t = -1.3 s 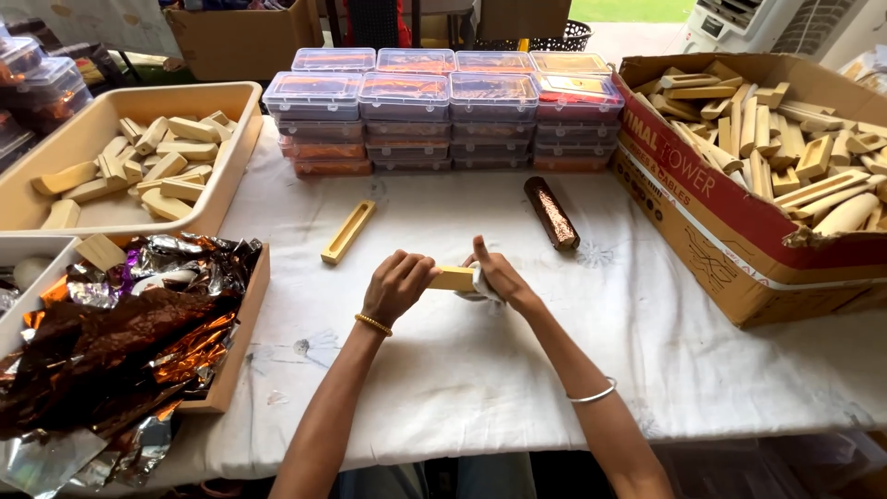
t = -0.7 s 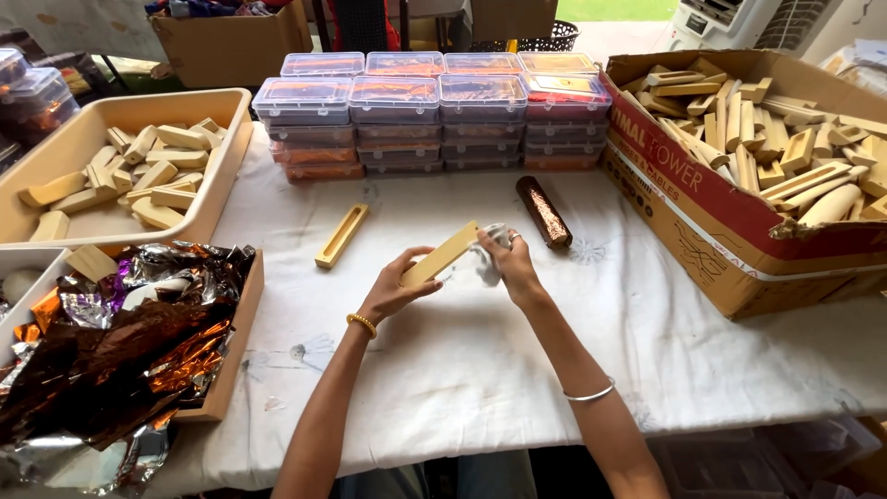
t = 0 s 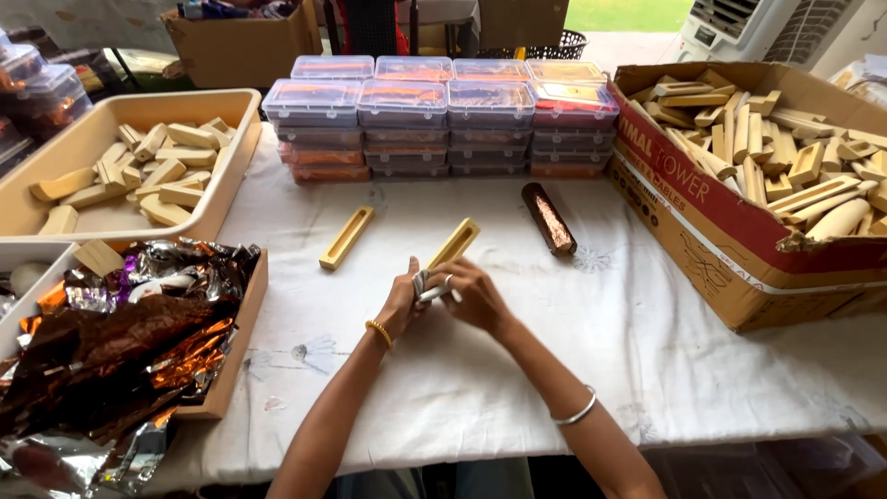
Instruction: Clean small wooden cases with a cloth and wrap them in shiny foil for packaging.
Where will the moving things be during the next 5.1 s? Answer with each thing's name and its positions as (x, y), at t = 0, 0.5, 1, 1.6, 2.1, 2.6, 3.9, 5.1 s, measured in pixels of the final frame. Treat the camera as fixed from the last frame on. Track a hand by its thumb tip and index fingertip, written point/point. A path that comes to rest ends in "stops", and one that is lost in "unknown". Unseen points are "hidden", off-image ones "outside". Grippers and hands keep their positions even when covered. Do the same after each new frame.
slotted wooden case half: (448, 252) (448, 260) (449, 271) (452, 271) (454, 269) (448, 283) (440, 274) (457, 297)
slotted wooden case half: (346, 237) (346, 237) (346, 237) (346, 237) (346, 237) (346, 237) (439, 287) (459, 306)
small white cloth: (430, 290) (430, 288) (451, 284) (442, 290) (508, 224) (346, 187) (264, 222) (435, 218)
left hand: (412, 257)/(430, 287) (418, 264)/(433, 287) (428, 268)/(439, 293) (429, 269)/(438, 295) (433, 270)/(450, 293) (424, 264)/(439, 281) (401, 295)/(397, 253) (414, 243)/(419, 239)
right hand: (438, 289)/(430, 284) (448, 289)/(437, 281) (462, 290)/(450, 277) (455, 285)/(446, 282) (502, 254)/(509, 219) (467, 285)/(469, 266) (455, 290)/(453, 266) (433, 314)/(454, 265)

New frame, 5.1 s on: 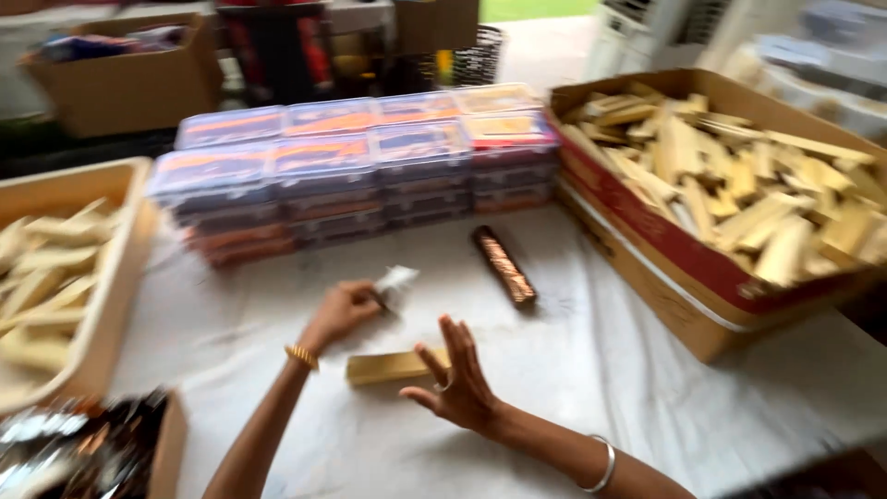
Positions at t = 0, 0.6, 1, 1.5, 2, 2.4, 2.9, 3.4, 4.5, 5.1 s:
slotted wooden case half: (399, 363) (399, 363) (399, 363) (399, 363) (425, 336) (417, 332) (431, 316) stops
slotted wooden case half: (399, 376) (399, 376) (399, 376) (399, 376) (426, 348) (419, 345) (432, 332) stops
small white cloth: (395, 284) (800, 266) hidden hidden hidden hidden hidden hidden hidden hidden
copper foil sheet: hidden hidden hidden hidden hidden hidden hidden (119, 412) (310, 279) (419, 239)
left hand: (376, 306)/(382, 301) (437, 369)/(444, 304) (422, 379)/(425, 310) (421, 358)/(419, 276) (376, 368)/(381, 311) (383, 357)/(387, 333) outside/(285, 376) (107, 429)/(63, 364) (176, 347)/(138, 299) (391, 244)/(394, 230)
right hand: (400, 394)/(418, 343) (788, 276)/(820, 319) (739, 241)/(743, 292) (603, 293)/(638, 262) (447, 352)/(440, 325) (442, 347)/(438, 323) (395, 358)/(400, 296) (145, 409)/(127, 383) (344, 274)/(345, 271) (461, 217)/(464, 221)

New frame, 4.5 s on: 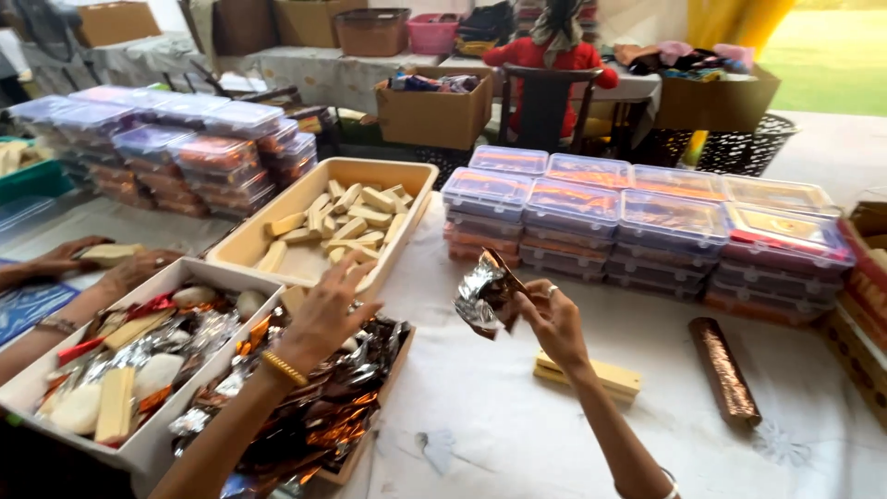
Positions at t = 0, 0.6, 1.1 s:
copper foil sheet: (488, 292) (597, 289) (629, 274)
left hand: (383, 310)/(371, 265) (568, 286)/(573, 273) (538, 280)/(542, 278)
right hand: (518, 298)/(518, 296) (651, 283)/(652, 288) (695, 285)/(705, 285)

